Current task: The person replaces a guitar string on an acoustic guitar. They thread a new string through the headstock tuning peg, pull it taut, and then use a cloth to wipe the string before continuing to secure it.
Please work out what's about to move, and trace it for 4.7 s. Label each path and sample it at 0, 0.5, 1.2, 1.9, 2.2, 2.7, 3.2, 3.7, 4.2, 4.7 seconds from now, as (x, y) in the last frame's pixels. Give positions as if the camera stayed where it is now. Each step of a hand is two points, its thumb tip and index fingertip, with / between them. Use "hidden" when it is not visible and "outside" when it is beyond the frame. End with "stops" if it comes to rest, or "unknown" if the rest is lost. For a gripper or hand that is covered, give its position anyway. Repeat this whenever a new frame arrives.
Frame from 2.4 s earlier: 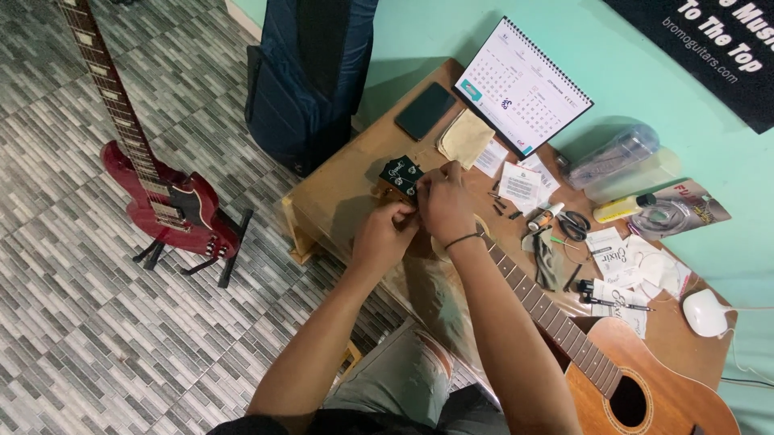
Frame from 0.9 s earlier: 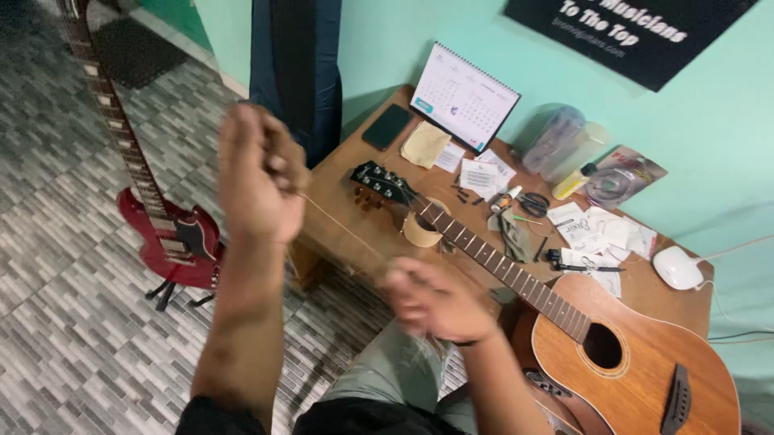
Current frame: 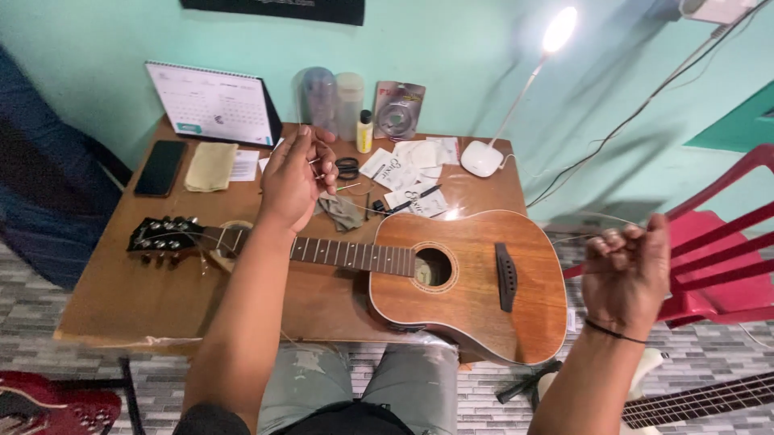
thin bronze guitar string: (453, 215) (494, 189) (485, 262) (488, 251) (488, 222) (483, 216) (487, 210) (492, 199) (475, 195) (489, 194)
left hand: (308, 129)/(330, 142) (413, 149)/(422, 173) (492, 207)/(468, 227) (485, 189)/(475, 212) (492, 183)/(489, 205) (475, 199)/(459, 213) (487, 221)/(478, 206) (415, 163)/(420, 170) (463, 194)/(467, 180) (461, 176)/(462, 198)
right hand: (655, 233)/(654, 219) (600, 204)/(616, 172) (480, 188)/(481, 181) (494, 208)/(494, 189) (500, 198)/(498, 192) (497, 216)/(486, 208) (492, 202)/(483, 209) (523, 206)/(521, 205) (488, 187)/(483, 189) (513, 210)/(514, 190)

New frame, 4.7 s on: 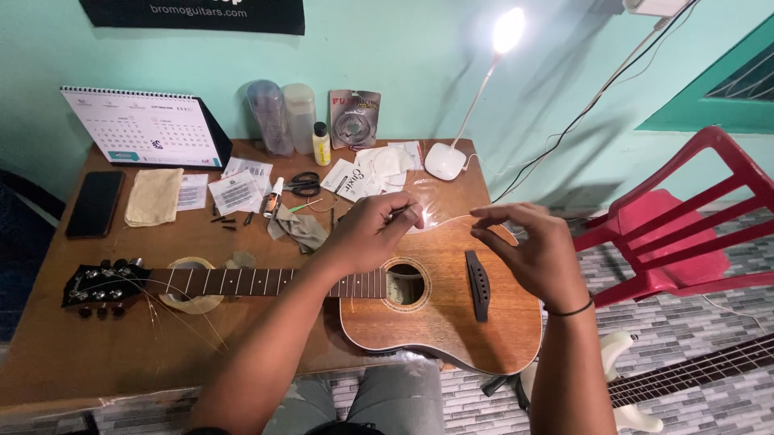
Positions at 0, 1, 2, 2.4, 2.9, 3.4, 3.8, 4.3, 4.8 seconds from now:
thin bronze guitar string: (449, 220) (448, 220) (432, 241) (439, 230) (441, 244) (443, 225) (442, 230) (447, 246) (442, 254)
left hand: (418, 205)/(421, 227) (416, 200)/(415, 206) (418, 200)/(432, 214) (423, 206)/(430, 223) (412, 202)/(422, 218) (399, 201)/(411, 217) (398, 197)/(413, 216) (405, 230)/(419, 238) (407, 214)/(418, 214)
right hand: (476, 233)/(474, 212) (479, 256)/(464, 241) (443, 258)/(444, 239) (444, 267)/(448, 266) (471, 241)/(447, 228) (470, 242)/(465, 236) (461, 247)/(464, 244) (473, 234)/(485, 231) (439, 301)/(455, 257)

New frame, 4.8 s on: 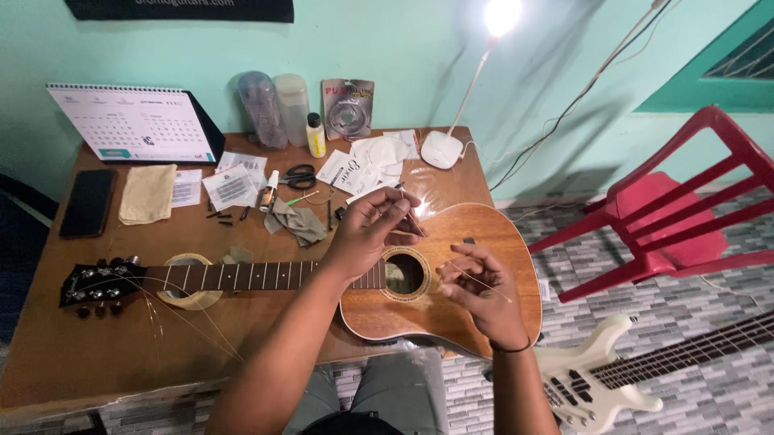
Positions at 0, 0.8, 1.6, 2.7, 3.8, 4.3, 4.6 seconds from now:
thin bronze guitar string: (443, 244) (437, 240) (428, 243) (440, 243) (453, 241) (400, 160) (384, 156)
left hand: (406, 204)/(417, 204) (378, 195)/(393, 213) (387, 197)/(380, 227) (407, 210)/(415, 226) (422, 210)/(429, 228) (373, 192)/(360, 179) (347, 209)/(340, 203)
right hand: (441, 291)/(455, 247) (476, 231)/(476, 209) (459, 257)/(442, 237) (471, 231)/(457, 221) (476, 249)/(486, 223) (421, 142)/(424, 140) (405, 164)/(411, 152)

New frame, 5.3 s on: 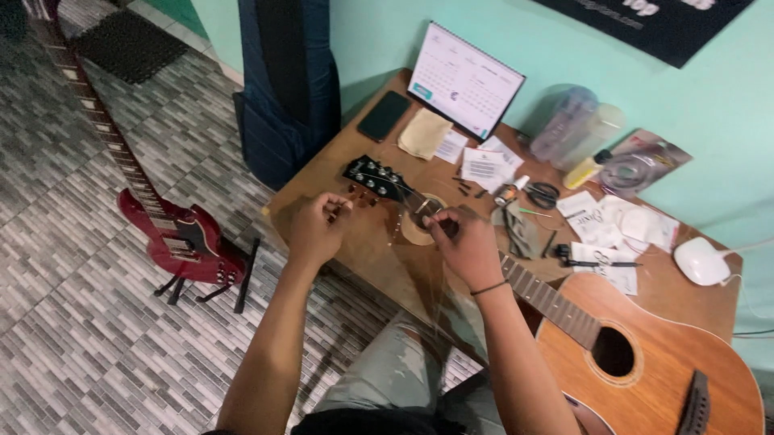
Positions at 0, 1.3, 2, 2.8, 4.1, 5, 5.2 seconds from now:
thin bronze guitar string: (417, 284) (362, 210) (368, 168) (562, 238) (764, 367) (630, 273) (629, 277)
left hand: (349, 206)/(346, 207) (345, 181)/(347, 194) (348, 178)/(345, 187) (550, 246)/(553, 231) outside (644, 276)/(645, 264) (599, 227)/(600, 225)
right hand: (434, 224)/(434, 220) (362, 181)/(365, 180) (385, 149)/(390, 151) (587, 235)/(587, 235) outside (645, 283)/(642, 285) (650, 284)/(647, 287)

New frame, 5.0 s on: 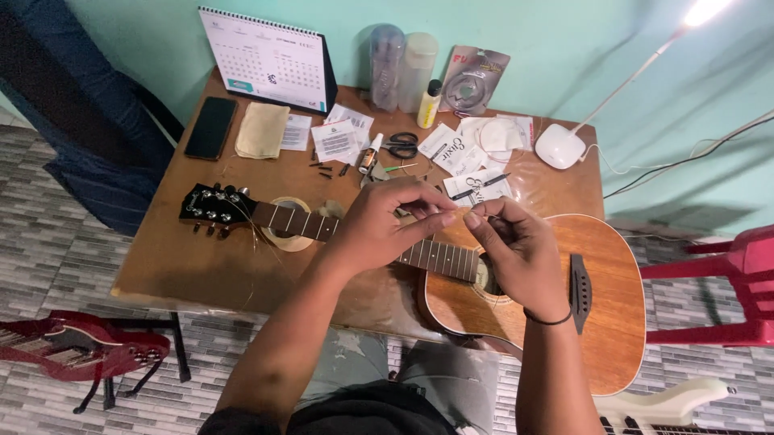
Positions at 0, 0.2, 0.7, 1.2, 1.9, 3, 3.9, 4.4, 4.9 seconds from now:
thin bronze guitar string: (460, 213) (468, 211) (511, 289) (525, 298) (507, 274) (493, 262) (512, 274) (501, 268) (505, 282)
small grey cloth: (377, 179) (377, 179) (377, 179) (405, 182) (496, 245) (494, 240) (474, 241) (454, 253) (460, 272)
left hand: (452, 221)/(451, 208) (411, 183)/(414, 179) (378, 180)/(379, 175) (415, 187)/(398, 175) (487, 262)/(484, 229) (481, 242)/(481, 231) (461, 230)/(471, 226) (497, 268)/(510, 236) (511, 289)/(510, 277)
right hand: (468, 220)/(468, 222) (477, 217)/(476, 220) (507, 235)/(504, 240) (521, 242)/(518, 243) (505, 254)/(501, 255) (491, 263)/(492, 257) (515, 260)/(511, 267) (502, 272)/(498, 268) (506, 285)/(500, 290)

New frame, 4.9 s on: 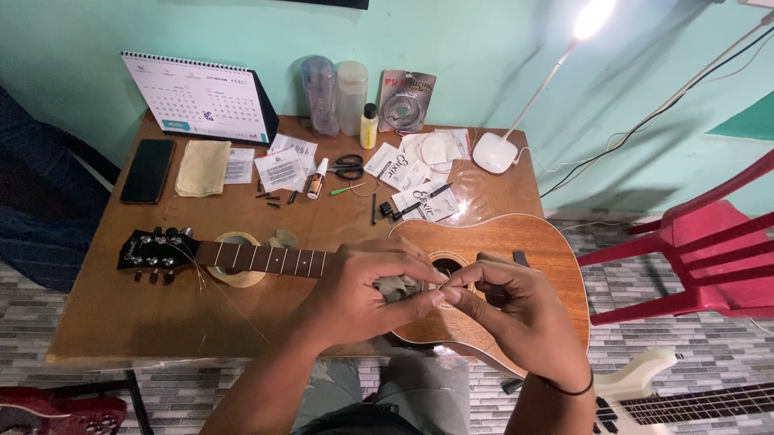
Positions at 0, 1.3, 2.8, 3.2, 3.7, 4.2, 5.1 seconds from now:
thin bronze guitar string: (443, 290) (443, 276) (463, 300) (467, 306) (466, 290) (462, 293) (473, 301)
small grey cloth: (394, 288) (397, 270) (409, 282) (414, 293) (415, 303) (411, 287) (388, 273)
left hand: (445, 296)/(443, 285) (432, 272)/(435, 269) (454, 304)/(462, 294) (459, 307)/(458, 304) (453, 290)/(451, 289) (453, 298)/(458, 284) (384, 261)/(417, 251)
right hand: (447, 292)/(443, 297) (446, 279)/(450, 274) (471, 302)/(470, 305) (474, 308)/(478, 313) (474, 290)/(481, 294) (473, 290)/(473, 290) (478, 279)/(480, 292)

